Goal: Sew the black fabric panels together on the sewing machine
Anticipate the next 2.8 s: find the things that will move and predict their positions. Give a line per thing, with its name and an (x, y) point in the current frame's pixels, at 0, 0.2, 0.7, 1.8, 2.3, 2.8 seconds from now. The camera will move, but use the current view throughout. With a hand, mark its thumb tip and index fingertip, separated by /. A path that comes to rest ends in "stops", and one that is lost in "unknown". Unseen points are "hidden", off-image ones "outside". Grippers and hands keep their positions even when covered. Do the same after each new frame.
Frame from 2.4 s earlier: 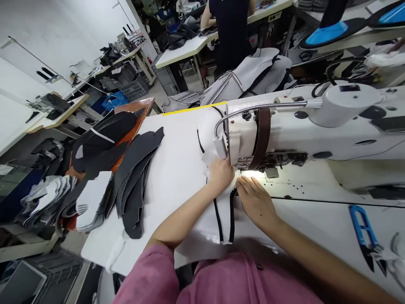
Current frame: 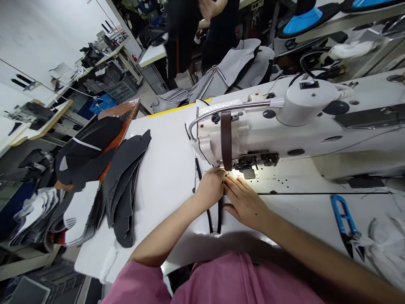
grey and black fabric panel assembly: (208, 165) (207, 165) (206, 161) (204, 156) (201, 145) (182, 161)
left hand: (221, 180)/(227, 181) (219, 183)/(227, 181) (220, 179)/(225, 182) (219, 177)/(225, 175) (212, 173)/(218, 172) (221, 188)/(223, 181)
right hand: (225, 205)/(221, 187) (224, 203)/(222, 186) (225, 201)/(222, 187) (246, 176)/(247, 171) (225, 186)/(217, 184) (240, 187)/(230, 190)

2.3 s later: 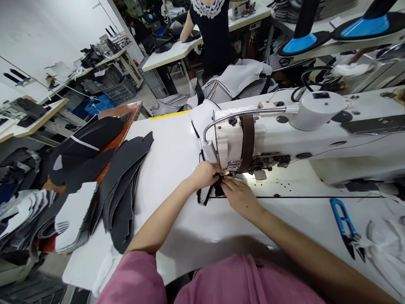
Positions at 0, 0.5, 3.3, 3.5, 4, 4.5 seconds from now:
grey and black fabric panel assembly: (206, 148) (187, 162) (87, 166) outside hidden hidden
black and grey fabric panel assembly: hidden hidden (233, 146) (152, 227) (176, 207) (166, 211)
curved black fabric piece: (125, 169) (125, 169) (125, 169) (125, 169) (133, 175) (121, 170)
left hand: (217, 175)/(223, 175) (226, 190)/(228, 183) (40, 182)/(38, 170) outside (126, 153)/(122, 150) (141, 152)/(145, 148)
right hand: (231, 189)/(222, 186) (245, 190)/(235, 193) (238, 238)/(229, 150) (183, 231)/(172, 200) (189, 166)/(187, 168) (194, 169)/(188, 165)

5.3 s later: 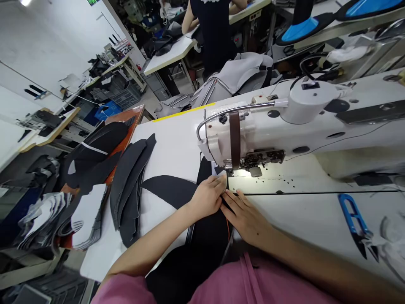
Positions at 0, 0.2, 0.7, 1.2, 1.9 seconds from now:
curved black fabric piece: (177, 190) (179, 189) (185, 184) (185, 183) (191, 189)
left hand: (217, 195)/(226, 191) (217, 194)/(227, 190) (224, 189)/(229, 188) (222, 188)/(227, 185) (226, 187)/(227, 185)
right hand: (232, 214)/(220, 204) (233, 213)/(220, 203) (237, 209)/(223, 198) (236, 211)/(223, 196) (238, 210)/(236, 213)

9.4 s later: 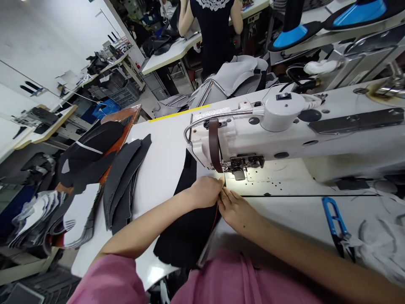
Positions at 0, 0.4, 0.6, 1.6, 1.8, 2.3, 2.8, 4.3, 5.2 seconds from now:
black and grey fabric panel assembly: (192, 211) (194, 190) (197, 178) (193, 162) (194, 160) (187, 151) (178, 151) (158, 175) (173, 179)
small light grey fabric piece: (80, 213) (80, 213) (80, 213) (80, 213) (80, 213) (80, 213) (80, 213) (69, 213) (67, 214)
left hand: (218, 192)/(220, 186) (218, 192)/(220, 188) (216, 196)/(220, 189) (210, 178)/(218, 179) (214, 176)/(219, 179) (213, 172)/(215, 176) (214, 167)/(214, 168) (92, 216)/(93, 207) (86, 205)/(76, 204)
right hand: (224, 205)/(218, 195) (227, 208)/(220, 208) (227, 210)/(221, 211) (222, 231)/(211, 206) (220, 230)/(209, 202) (204, 216)/(202, 187) (203, 204)/(200, 180) (190, 182)/(167, 189) (189, 185)/(185, 191)

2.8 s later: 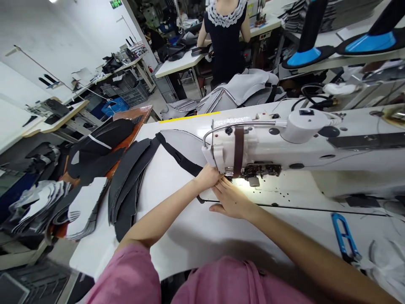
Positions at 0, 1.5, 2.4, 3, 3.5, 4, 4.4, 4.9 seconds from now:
black and grey fabric panel assembly: (187, 154) (165, 176) (179, 181) (201, 190) (202, 188) (201, 189) (200, 189) (208, 180)
small light grey fabric piece: (86, 204) (74, 206) (72, 207) (77, 176) (154, 177) (154, 177) (174, 181) (209, 168)
small light grey fabric piece: hidden hidden hidden (84, 169) (111, 171) (67, 183) (67, 202) (67, 202)
left hand: (220, 173)/(220, 174) (93, 211)/(95, 202) (89, 200)/(79, 197) (83, 170)/(85, 174) (126, 170)/(131, 163) (82, 171)/(85, 172) (170, 178)/(169, 172) (219, 176)/(218, 177)
right hand: (208, 208)/(207, 184) (196, 185)/(174, 190) (195, 189)/(191, 194) (214, 196)/(209, 203) (222, 201)/(216, 208) unknown

